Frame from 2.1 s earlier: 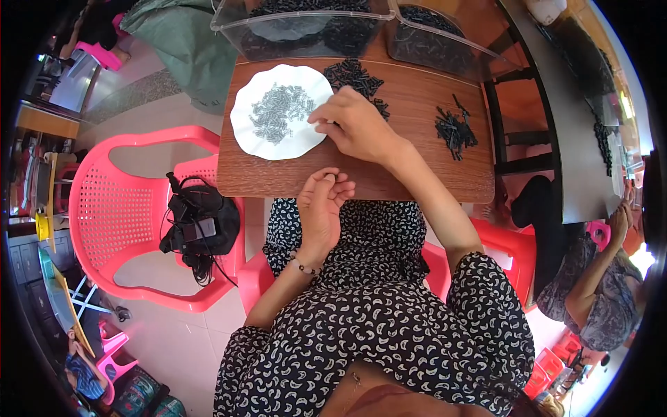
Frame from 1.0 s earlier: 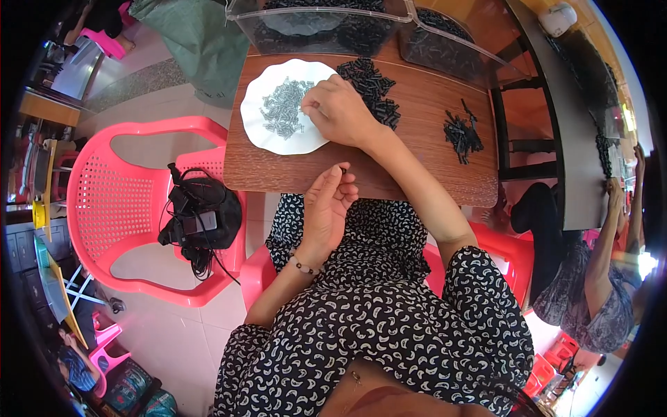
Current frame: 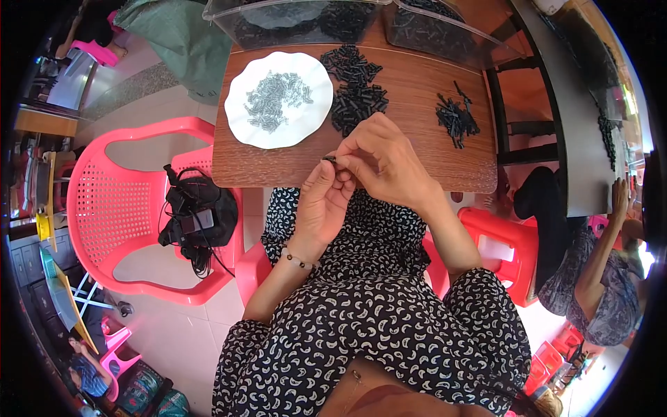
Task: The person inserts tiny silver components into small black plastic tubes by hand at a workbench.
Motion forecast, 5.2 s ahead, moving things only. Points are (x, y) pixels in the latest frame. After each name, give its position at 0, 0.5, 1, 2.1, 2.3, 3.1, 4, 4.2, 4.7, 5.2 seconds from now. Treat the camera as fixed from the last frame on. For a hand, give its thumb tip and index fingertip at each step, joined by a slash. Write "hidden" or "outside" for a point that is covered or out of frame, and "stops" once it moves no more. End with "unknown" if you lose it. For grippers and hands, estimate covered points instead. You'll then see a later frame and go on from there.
small black plastic tube: (329, 160) (342, 160) (339, 160) (363, 170) (364, 174) (368, 187) (373, 198) (371, 190) (373, 190) (394, 149)
small black plastic insert: hidden hidden (379, 67) (374, 177) (374, 181) (376, 196) (380, 203) (379, 196) (382, 194) (402, 154)
left hand: (323, 163)/(336, 155) (332, 160)/(345, 154) (329, 160)/(342, 156) (358, 174)/(371, 167) (359, 179)/(371, 171) (366, 193)/(375, 190) (368, 204)/(378, 192) (369, 199)/(380, 189) (372, 197)/(380, 183) (351, 167)/(368, 171)
right hand: (347, 161)/(351, 154) (394, 95)/(393, 88) (386, 71)/(384, 65) (383, 181)/(381, 176) (383, 185)/(384, 180) (382, 197)/(387, 175) (378, 210)/(370, 190) (380, 207)/(381, 176) (384, 203)/(392, 189) (407, 157)/(414, 153)

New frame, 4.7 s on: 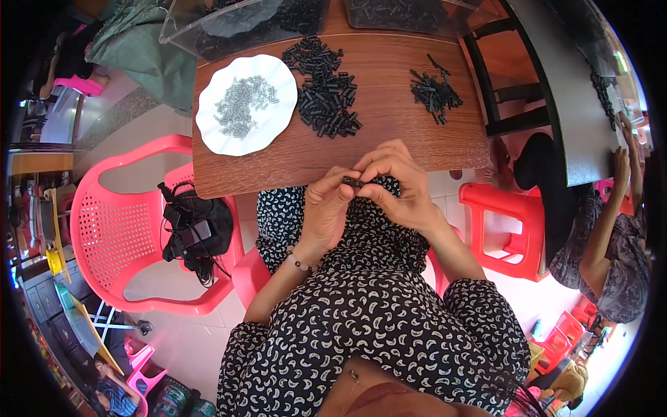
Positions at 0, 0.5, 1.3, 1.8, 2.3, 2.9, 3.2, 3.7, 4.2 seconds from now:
small black plastic tube: (348, 181) (364, 135) hidden hidden hidden hidden hidden hidden hidden
small black plastic insert: (359, 185) (373, 139) hidden hidden hidden hidden hidden hidden hidden
small black plastic tube: hidden hidden hidden hidden (353, 109) (331, 153) (325, 162) (299, 166) (298, 167)
left hand: (347, 189)/(356, 173) (325, 161)/(343, 162) (311, 149)/(323, 157) (313, 149)/(326, 155) (310, 146)/(324, 141) (322, 155)/(338, 149) (312, 159)/(326, 150) (287, 163)/(303, 149) (284, 164)/(300, 154)
right hand: (361, 194)/(367, 178) (379, 143)/(386, 136) (377, 56)/(374, 52) (363, 92)/(363, 83) (364, 106)/(366, 98) (356, 158)/(342, 148) (340, 134)/(335, 125) (275, 106)/(270, 105) (271, 118)/(267, 120)

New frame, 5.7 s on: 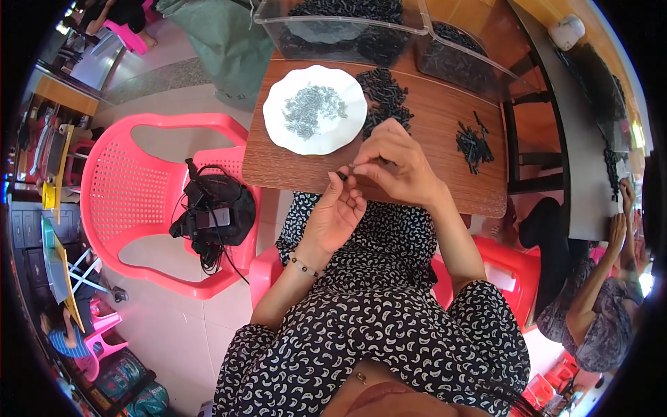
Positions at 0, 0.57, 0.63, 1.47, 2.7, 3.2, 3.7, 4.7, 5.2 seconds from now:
small black plastic tube: (342, 175) (359, 182) (360, 183) (364, 188) (366, 183) hidden hidden (380, 185) (383, 185)
small black plastic insert: hidden hidden hidden hidden (411, 114) (415, 125) (419, 159) (400, 188) (394, 193)
left hand: (331, 175)/(345, 172) (348, 182)/(361, 175) (349, 183)/(363, 175) (358, 186)/(373, 183) (357, 179)/(369, 180) unknown
right hand: (363, 169)/(364, 163) (380, 192)/(379, 185) (379, 193)/(379, 187) (379, 193)/(379, 185) (420, 120)/(418, 112) (421, 131)/(423, 127) (426, 159)/(423, 153) (407, 193)/(406, 186) (400, 200)/(401, 193)

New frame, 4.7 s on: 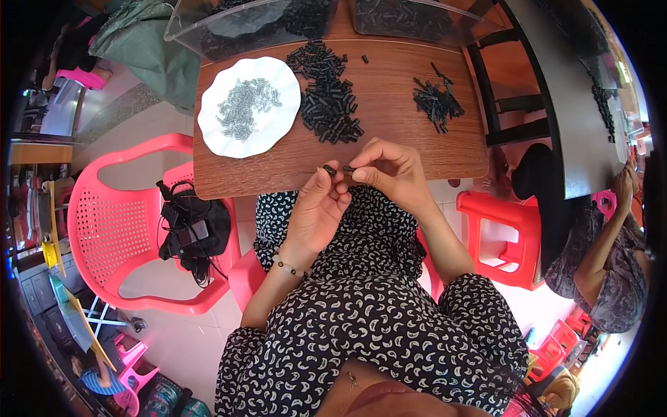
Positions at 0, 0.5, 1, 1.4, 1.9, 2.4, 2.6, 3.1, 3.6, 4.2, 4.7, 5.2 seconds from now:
small black plastic tube: (329, 170) (332, 170) (333, 172) (334, 175) (335, 181) (335, 185) (335, 186) (331, 179) stops
small black plastic insert: (348, 170) (343, 177) (343, 181) (342, 183) (342, 188) (343, 192) (341, 193) (342, 186) stops
left hand: (318, 172)/(332, 164) (322, 172)/(335, 163) (322, 174)/(337, 167) (323, 178)/(337, 172) (326, 183)/(340, 178) (331, 189)/(341, 184) (330, 189)/(340, 183) (323, 183)/(336, 175) (322, 181)/(334, 173) (324, 179)/(338, 169) (324, 179)/(337, 171) (331, 183)/(343, 179)
right hand: (357, 174)/(355, 166) (351, 184)/(351, 175) (350, 190)/(352, 179) (356, 190)/(353, 187) (355, 193)/(353, 193) (355, 194)/(355, 197) (353, 195)/(353, 198) (347, 192)/(348, 183) (347, 191)/(344, 179) (349, 186)/(348, 182) (346, 188)/(346, 178) (348, 190)/(351, 186)

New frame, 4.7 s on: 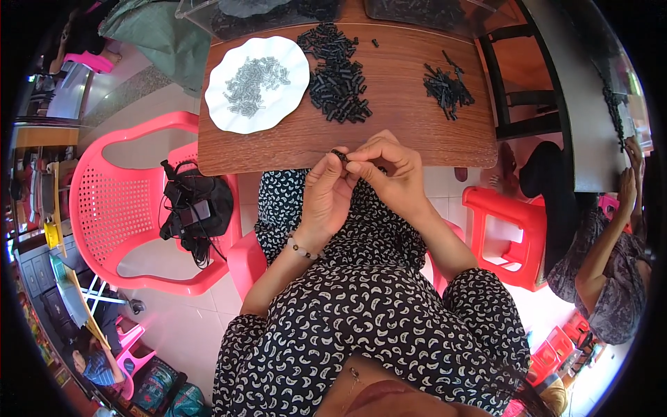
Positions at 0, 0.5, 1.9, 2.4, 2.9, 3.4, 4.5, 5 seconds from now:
small black plastic tube: (339, 154) (341, 157) (336, 155) (336, 156) (339, 162) (339, 167) (317, 151) (347, 160)
small black plastic insert: (346, 162) (349, 164) (349, 161) (348, 163) (349, 169) (352, 173) (361, 172) (357, 169)
left hand: (329, 158)/(343, 151) (336, 162)/(349, 158) (327, 162)/(341, 153) (327, 162)/(343, 154) (336, 168)/(349, 161) (337, 175)/(352, 167) (305, 153)/(322, 147) (336, 167)/(352, 163)
right hand: (352, 168)/(352, 158) (353, 170)/(357, 166) (356, 170)/(357, 160) (354, 173)/(355, 162) (353, 175)/(359, 169) (354, 180)/(361, 174) (367, 184)/(374, 176) (363, 177)/(367, 171)

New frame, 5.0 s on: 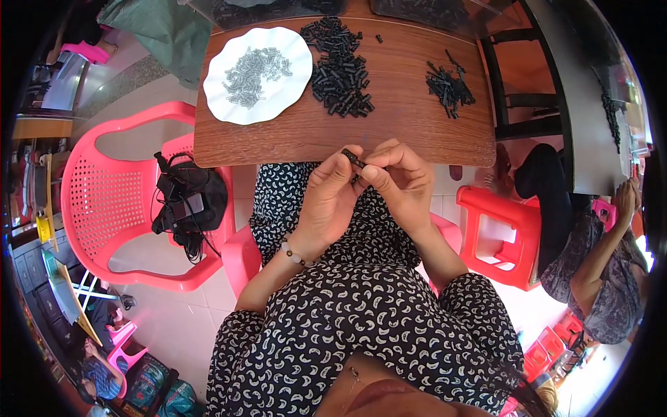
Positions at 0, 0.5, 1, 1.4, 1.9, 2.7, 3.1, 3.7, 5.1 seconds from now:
small black plastic tube: (349, 154) (353, 160) (354, 168) (358, 176) (362, 174) (354, 152) (391, 54) hidden hidden
small black plastic insert: (360, 164) (360, 168) (364, 177) (365, 184) (370, 180) (363, 156) (400, 59) hidden hidden
left hand: (338, 161)/(354, 157) (344, 162)/(362, 159) (349, 171)/(367, 171) (350, 181)/(365, 180) (354, 180)/(373, 177) (348, 159)/(362, 144) (319, 128)/(331, 132) (311, 126)/(322, 137) (333, 129)/(343, 121)
right hand: (366, 172)/(370, 166) (362, 176)/(368, 172) (363, 178)/(365, 152) (363, 195)/(350, 167) (362, 189)/(353, 165) (365, 161)/(372, 152) (403, 63)/(409, 61) (407, 24)/(407, 20) (357, 134)/(358, 124)

